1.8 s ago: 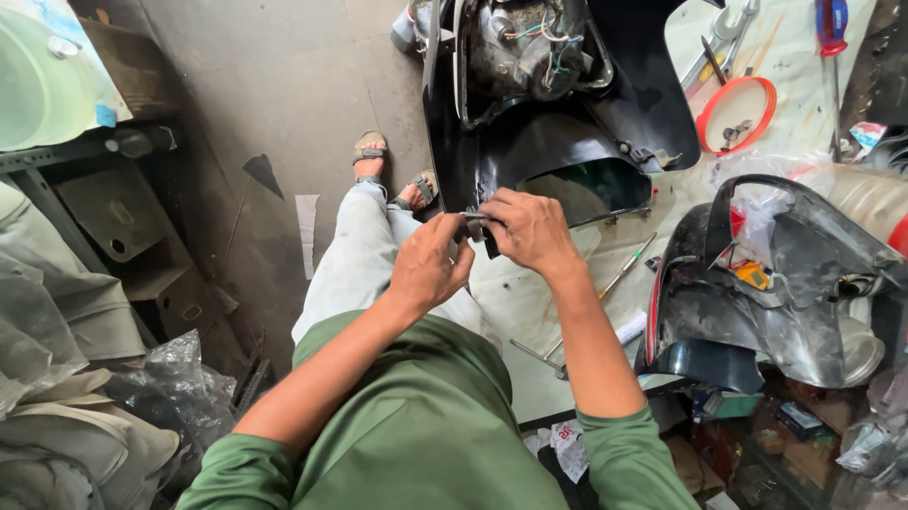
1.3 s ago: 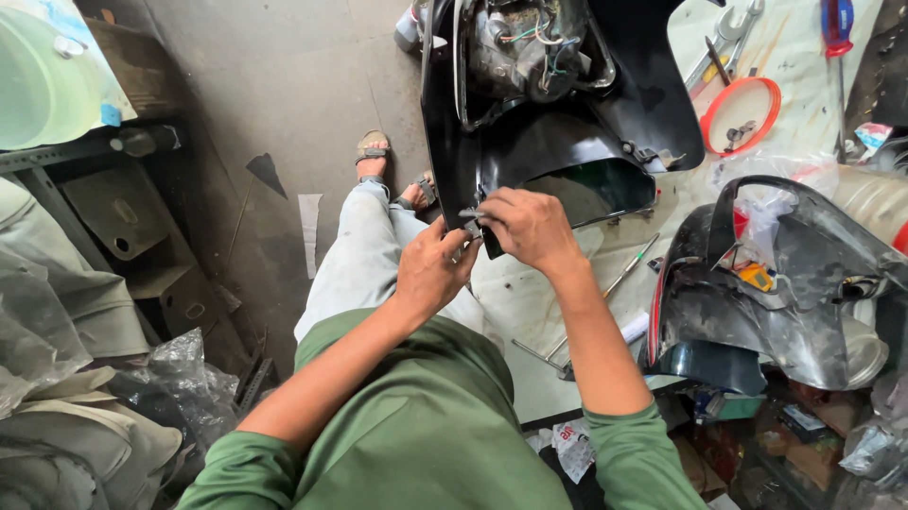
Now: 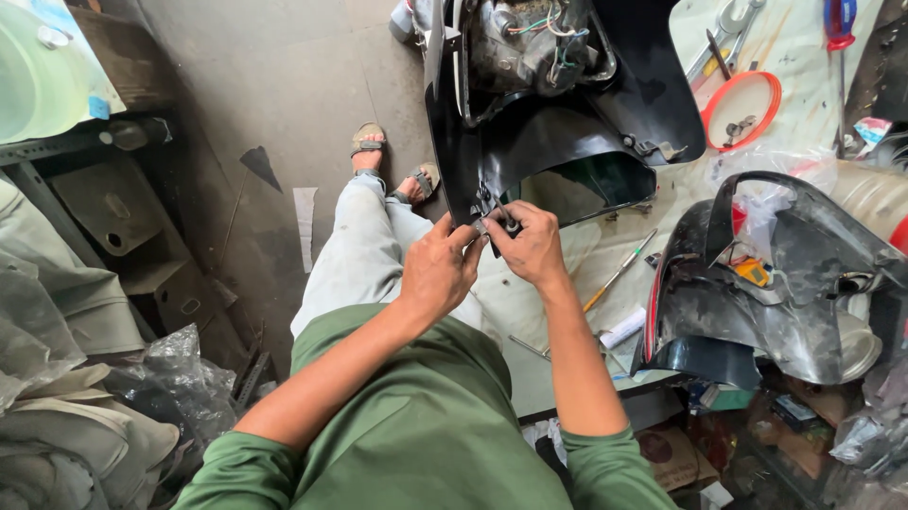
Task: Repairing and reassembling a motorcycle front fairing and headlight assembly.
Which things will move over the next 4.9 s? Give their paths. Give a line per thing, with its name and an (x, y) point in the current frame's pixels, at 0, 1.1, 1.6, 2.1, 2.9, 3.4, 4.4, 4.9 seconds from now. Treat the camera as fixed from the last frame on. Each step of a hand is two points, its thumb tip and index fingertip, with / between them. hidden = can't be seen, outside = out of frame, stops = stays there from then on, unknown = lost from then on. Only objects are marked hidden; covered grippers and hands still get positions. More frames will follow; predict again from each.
black front fairing with headlight: (550, 96) (545, 97) (546, 98) (544, 99) (550, 101) (554, 99) (532, 110) (531, 108)
black-handled screwdriver: (509, 222) (508, 218) (507, 220) (508, 220) (496, 229) (502, 232) (499, 269) (495, 262)
left hand: (484, 240)/(478, 237) (485, 241)/(477, 245) (484, 239)/(479, 232) (484, 241)/(478, 241) (476, 230)/(468, 221) stops
right hand: (488, 220)/(493, 216) (489, 222)/(493, 217) (488, 221)/(489, 214) (491, 220)/(492, 212) (481, 222)/(486, 216) (486, 225)/(492, 215) (493, 272)/(507, 263) (490, 263)/(502, 257)

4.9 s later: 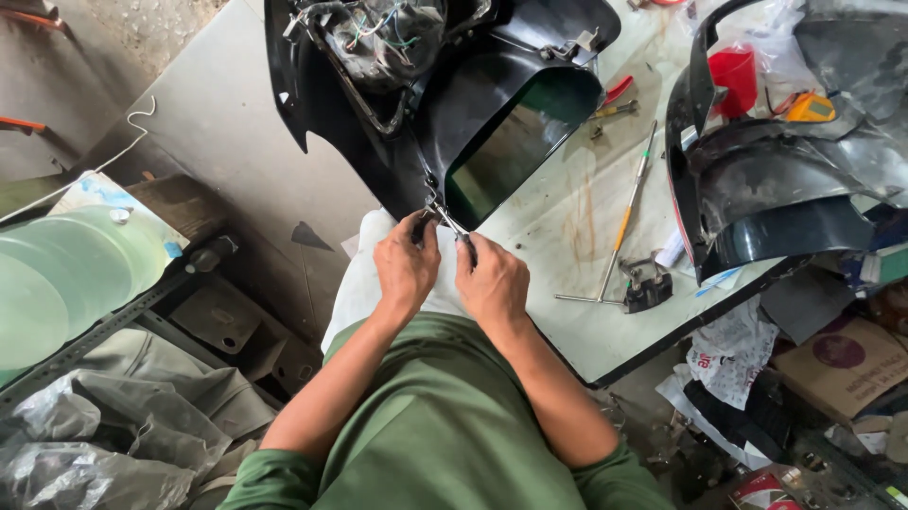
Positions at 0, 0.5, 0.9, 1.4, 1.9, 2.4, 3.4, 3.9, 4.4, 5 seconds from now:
left hand: (431, 221)/(426, 210) (433, 223)/(415, 202) (434, 223)/(419, 204) (434, 220)/(418, 199) (425, 223)/(396, 185) (418, 227)/(387, 183) (423, 223)/(406, 195) (423, 225)/(411, 197) stops
right hand: (461, 245)/(470, 234) (462, 241)/(469, 250) (453, 241)/(472, 227) (461, 244)/(475, 232) (465, 231)/(471, 243) (459, 238)/(458, 248) (453, 244)/(463, 240) (457, 239)/(466, 250) (460, 231)/(454, 248) (451, 237)/(461, 242)

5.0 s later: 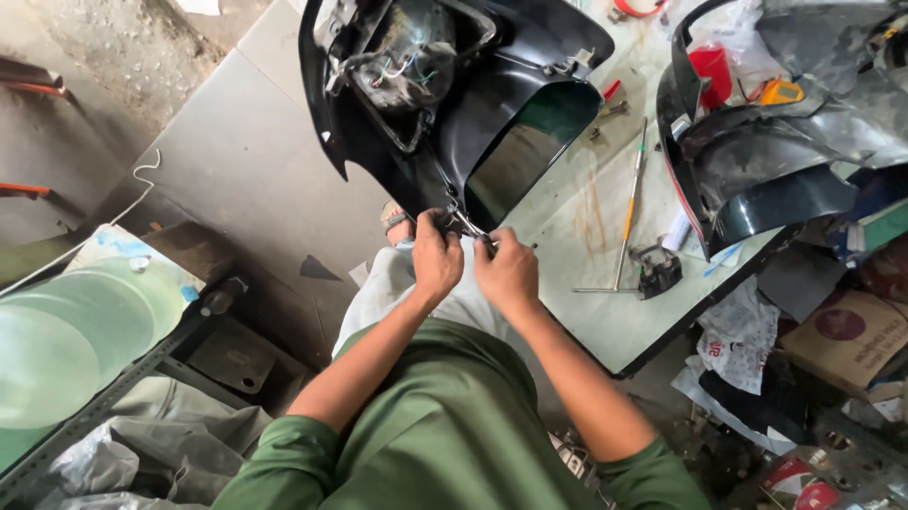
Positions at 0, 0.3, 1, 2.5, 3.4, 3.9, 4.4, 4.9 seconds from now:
black front fairing with headlight: (443, 99) (458, 96) (452, 101) (468, 93) (483, 97) (466, 97) (453, 105) (459, 156)
black-handled screwdriver: (485, 241) (478, 246) (468, 234) (622, 141) (516, 183) (425, 169) (399, 176) (407, 176)
left hand: (449, 229)/(440, 210) (443, 230)/(438, 212) (443, 231)/(440, 210) (416, 220)/(385, 176) (447, 214)/(423, 194) (423, 211)/(422, 210) (405, 209)/(397, 201) (386, 230)/(376, 213)
right hand: (478, 238)/(487, 243) (475, 237)/(480, 249) (469, 235)/(468, 234) (606, 138)/(611, 140) (500, 195)/(493, 183) (428, 188)/(416, 182) (418, 195)/(404, 188) (425, 203)/(416, 196)

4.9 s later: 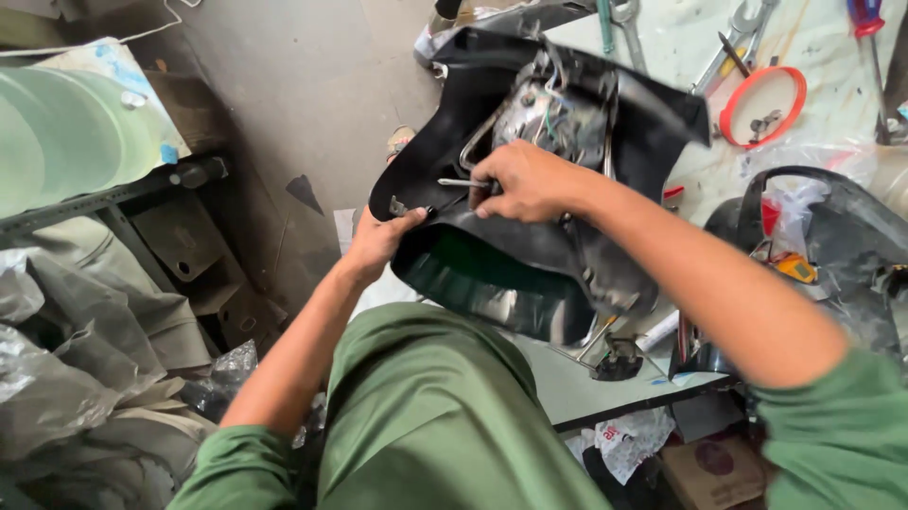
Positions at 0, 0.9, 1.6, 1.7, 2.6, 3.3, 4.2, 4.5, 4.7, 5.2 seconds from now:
black front fairing with headlight: (532, 191) (529, 250) (534, 250) (534, 248) (541, 248) (537, 249) (544, 252) (543, 250) (540, 247) (529, 250)
black-handled screwdriver: (480, 184) (448, 215) (454, 212) (453, 209) (459, 209) (452, 213) (440, 223) (442, 217) (440, 216) (468, 236)
left hand: (423, 214)/(419, 189) (416, 236)/(422, 231) (392, 220)/(416, 222) (396, 215)/(412, 200) (410, 215)/(403, 183) (409, 214)/(402, 182) (409, 227)/(402, 195) (408, 221)/(403, 187) (407, 221)/(401, 185) (400, 224)/(397, 187)
right hand: (484, 219)/(476, 205) (434, 235)/(434, 227) (437, 230)/(437, 230) (435, 228)/(435, 229) (442, 225)/(439, 226) (438, 240)/(431, 227) (442, 254)/(430, 244) (443, 251)/(428, 244) (439, 248)/(427, 238) (488, 255)/(471, 224)

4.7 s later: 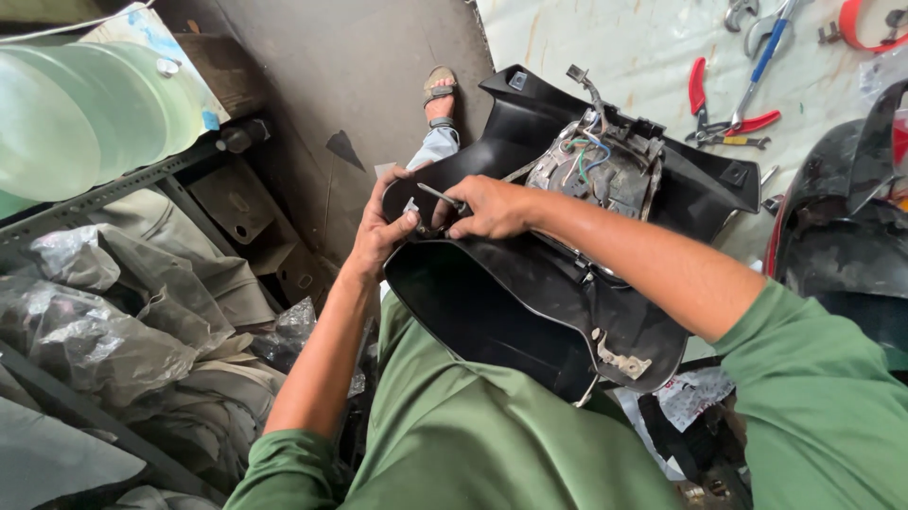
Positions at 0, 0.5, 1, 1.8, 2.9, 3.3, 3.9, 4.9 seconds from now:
black front fairing with headlight: (565, 235) (552, 239) (554, 246) (550, 246) stops
black-handled screwdriver: (454, 203) (484, 233) (487, 251) (487, 255) (477, 257) (492, 256) (493, 262) (498, 264)
left hand: (417, 217)/(409, 174) (411, 218)/(405, 174) (416, 224)/(410, 176) (409, 220)/(405, 189) (409, 214)/(406, 182) (419, 217)/(414, 182) (428, 222)/(421, 185) (431, 223)/(426, 185)
right hand: (455, 239)/(441, 227) (506, 253)/(487, 220) (493, 267)/(499, 251) (490, 271)/(494, 251) (488, 271)/(491, 254) (494, 275)/(511, 261) (499, 275)/(508, 256) (502, 279)/(511, 262)

